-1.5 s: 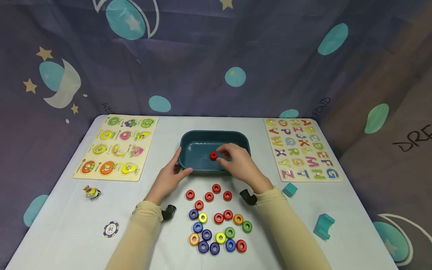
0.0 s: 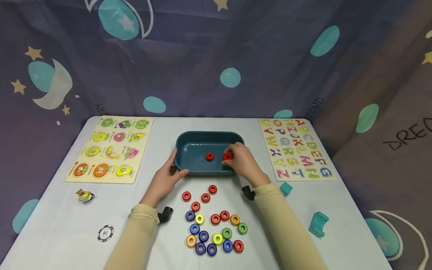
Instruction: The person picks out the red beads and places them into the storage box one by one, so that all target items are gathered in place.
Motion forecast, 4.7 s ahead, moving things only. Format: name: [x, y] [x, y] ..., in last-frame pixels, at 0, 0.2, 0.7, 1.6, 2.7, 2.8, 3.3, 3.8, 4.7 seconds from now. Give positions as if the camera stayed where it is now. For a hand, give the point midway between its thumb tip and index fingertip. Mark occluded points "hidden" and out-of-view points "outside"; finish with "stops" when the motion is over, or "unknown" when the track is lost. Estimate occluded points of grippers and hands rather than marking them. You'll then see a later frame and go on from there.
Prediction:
red bead: [213, 189] [213, 189] [213, 189] [213, 189] [219, 169] [222, 162] [216, 164] stops
right hand: [228, 162] [227, 159] [225, 156] [220, 192] [226, 172] [228, 165] [224, 161] [238, 163] [227, 221]

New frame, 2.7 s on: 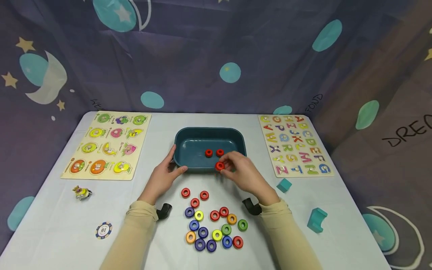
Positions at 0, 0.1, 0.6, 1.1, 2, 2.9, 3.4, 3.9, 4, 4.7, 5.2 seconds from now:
red bead: [223, 211] [223, 211] [223, 211] [223, 211] [224, 213] [230, 159] stops
red bead: [215, 215] [215, 215] [215, 215] [215, 215] [215, 215] [215, 215] [215, 215] [215, 215] [215, 215] [215, 218] [227, 168]
right hand: [225, 169] [228, 162] [223, 158] [238, 159] [227, 218] [234, 161] [234, 158] [234, 175] [233, 181] [218, 222] [231, 171]

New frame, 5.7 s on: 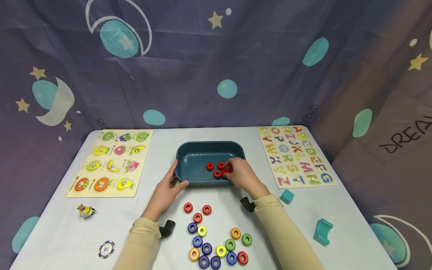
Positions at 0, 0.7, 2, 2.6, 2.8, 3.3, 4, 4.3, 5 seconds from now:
red bead: [207, 210] [207, 210] [210, 214] [227, 166] [225, 168] [226, 172] stops
red bead: [198, 218] [198, 218] [198, 218] [198, 218] [198, 218] [198, 218] [198, 218] [202, 219] [230, 159]
right hand: [231, 172] [243, 176] [215, 217] [232, 169] [230, 169] [230, 170] [203, 221] [205, 221] [234, 161]

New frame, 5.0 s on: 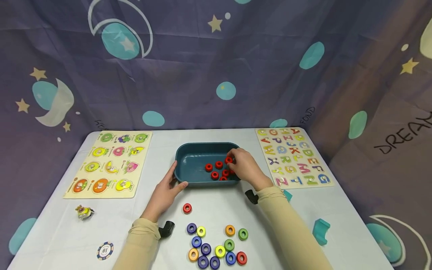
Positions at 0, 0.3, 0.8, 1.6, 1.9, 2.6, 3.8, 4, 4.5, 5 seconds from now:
red bead: [187, 208] [187, 208] [187, 208] [187, 208] [190, 211] [230, 169] [234, 167] [234, 167] [234, 167] hidden
red bead: [242, 258] [242, 258] [242, 258] [242, 258] [242, 258] [242, 258] [242, 258] [241, 254] [240, 195] [230, 161]
right hand: [233, 162] [233, 161] [222, 166] [194, 208] [194, 214] [234, 171] [250, 241] [246, 260] [246, 197] [235, 163]

